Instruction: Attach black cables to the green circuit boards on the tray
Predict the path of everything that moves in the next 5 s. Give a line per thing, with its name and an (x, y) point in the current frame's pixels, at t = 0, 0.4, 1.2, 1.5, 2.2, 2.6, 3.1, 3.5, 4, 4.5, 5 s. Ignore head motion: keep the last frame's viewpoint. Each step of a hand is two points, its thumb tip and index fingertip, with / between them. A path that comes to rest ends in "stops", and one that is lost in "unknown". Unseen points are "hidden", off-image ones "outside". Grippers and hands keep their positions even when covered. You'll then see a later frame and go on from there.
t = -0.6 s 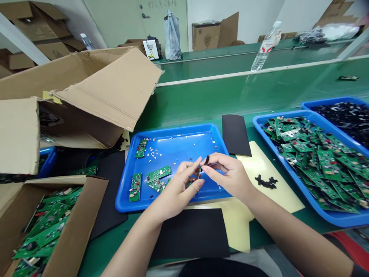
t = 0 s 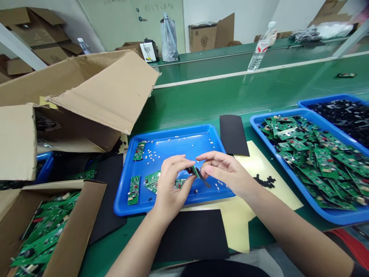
green circuit board: (195, 172) (198, 174) (202, 176) (199, 177) (194, 170) (192, 170) (194, 176) (198, 181) (198, 179) (205, 183) (209, 193)
thin black cable strip: (203, 178) (200, 175) (206, 176) (201, 173) (199, 172) (200, 174) (199, 179) (199, 179) (200, 177) (208, 178) (214, 183)
left hand: (193, 174)/(194, 165) (192, 172)/(197, 167) (207, 191)/(204, 170) (204, 186)/(197, 167) (195, 174)/(192, 164) (191, 171)/(190, 167) (195, 177)/(192, 172) (202, 184)/(199, 179) (201, 186)/(197, 174) (208, 198)/(208, 180) (213, 207)/(214, 191)
right hand: (205, 170)/(198, 161) (203, 179)/(196, 166) (209, 176)/(201, 158) (209, 169)/(205, 161) (202, 181)/(206, 183) (202, 183)/(207, 186) (201, 184)/(207, 187) (201, 181)/(205, 184) (205, 175)/(205, 178) (215, 172)/(210, 176) (224, 171)/(217, 172)

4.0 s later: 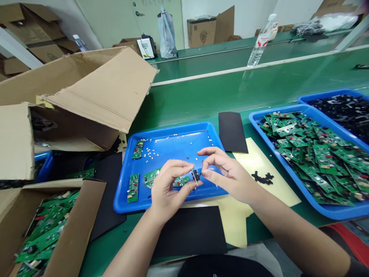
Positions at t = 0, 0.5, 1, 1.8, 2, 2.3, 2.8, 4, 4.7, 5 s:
green circuit board: (195, 177) (202, 180) (206, 191) (196, 175) (197, 175) (196, 174) (196, 173) (202, 185) hidden hidden
thin black cable strip: (197, 175) (204, 176) (211, 180) (191, 176) (191, 176) (191, 175) (199, 169) (194, 166) hidden hidden
left hand: (198, 184)/(194, 172) (205, 195)/(204, 178) (210, 204)/(211, 188) (200, 182)/(200, 168) (202, 185)/(199, 170) (201, 186)/(198, 171) (197, 180)/(197, 168) (204, 177)/(204, 174) (187, 165)/(193, 160) (188, 170)/(193, 163)
right hand: (202, 173)/(203, 176) (212, 170)/(207, 174) (221, 169)/(213, 169) (208, 171)/(204, 174) (209, 173)/(204, 176) (208, 177)/(203, 177) (203, 175)/(206, 179) (198, 167)/(193, 169) (298, 92)/(294, 94) unknown

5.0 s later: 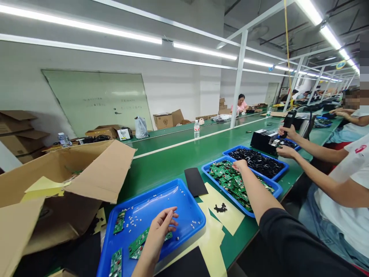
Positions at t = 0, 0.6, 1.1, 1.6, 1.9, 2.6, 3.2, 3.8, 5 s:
green circuit board: (166, 236) (166, 236) (166, 236) (166, 236) (166, 236) (166, 236) (166, 236) (165, 230) (170, 225)
thin black cable strip: hidden hidden hidden hidden hidden (180, 258) (236, 210) (190, 186) (180, 210)
black foam sheet: (184, 265) (184, 265) (184, 265) outside outside outside outside outside outside
left hand: (173, 210)/(176, 209) (108, 264)/(111, 255) outside outside outside outside outside/(169, 274) (165, 235)/(166, 234) (172, 211)/(172, 218)

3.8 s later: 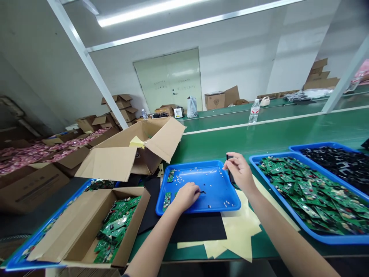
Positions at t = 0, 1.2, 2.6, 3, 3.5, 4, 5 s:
green circuit board: (199, 192) (199, 178) (203, 182) (203, 181) (203, 181) stops
thin black cable strip: (228, 166) (214, 183) (214, 185) (216, 184) (211, 183) (212, 181) (214, 186)
left hand: (199, 195)/(200, 194) (207, 180)/(206, 185) (211, 183)/(213, 191) (211, 182)/(212, 191) (211, 185)/(214, 195) (210, 186)/(209, 198) (213, 188)/(216, 185)
right hand: (228, 162)/(227, 157) (215, 184)/(209, 172) (215, 187)/(206, 175) (216, 184)/(209, 177) (216, 182)/(210, 182) (213, 183)/(211, 185) (215, 186)/(213, 186)

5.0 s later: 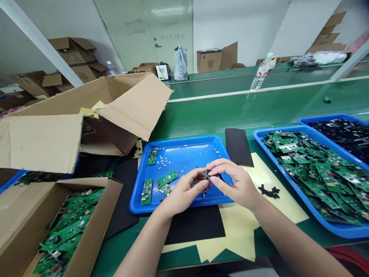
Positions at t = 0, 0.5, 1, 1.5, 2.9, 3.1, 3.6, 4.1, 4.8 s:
green circuit board: (205, 184) (204, 181) (184, 162) (183, 169) (202, 178) (206, 179) (207, 179) (210, 175) (212, 179)
thin black cable strip: (211, 177) (207, 174) (208, 166) (211, 168) (210, 181) (212, 182) (212, 182) (214, 177) (215, 177)
left hand: (210, 182)/(214, 175) (206, 178)/(206, 168) (187, 166)/(187, 155) (188, 170)/(193, 164) (198, 177)/(203, 172) (202, 179)/(206, 172) (208, 184)/(211, 171) (212, 187)/(214, 168) (212, 185)/(219, 169)
right hand: (213, 178)/(211, 178) (212, 178)/(206, 179) (224, 172)/(218, 166) (298, 143)/(302, 139) (211, 185)/(216, 189) (213, 186)/(219, 189) (212, 183)/(215, 187) (216, 175)/(209, 166) (220, 170)/(211, 170)

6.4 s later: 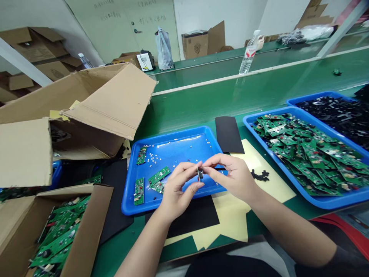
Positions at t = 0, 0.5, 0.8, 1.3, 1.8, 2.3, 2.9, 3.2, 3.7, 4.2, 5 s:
green circuit board: (199, 174) (200, 182) (198, 191) (195, 188) (181, 165) (188, 174) (186, 176) (186, 176) (190, 166) stops
thin black cable strip: (211, 169) (202, 172) (201, 173) (200, 172) (208, 169) (195, 175) (193, 180) (193, 177) (196, 163) (197, 163) (199, 163)
left hand: (202, 186)/(204, 164) (201, 186)/(210, 177) (198, 188)/(210, 189) (200, 185)/(205, 184) (179, 167)/(183, 159) (185, 175)/(192, 176) (186, 175)/(191, 178) (185, 174)/(191, 171) (191, 173)/(193, 157) (189, 172)/(192, 161) (189, 173)/(192, 158)
right hand: (205, 168)/(202, 172) (211, 166)/(202, 172) (209, 167)/(202, 173) (208, 170)/(193, 168) (230, 157)/(228, 145) (200, 177)/(192, 165) (197, 186)/(186, 175) (196, 188)/(187, 170) (200, 172)/(193, 157) (198, 177)/(187, 162) (207, 163)/(197, 155)

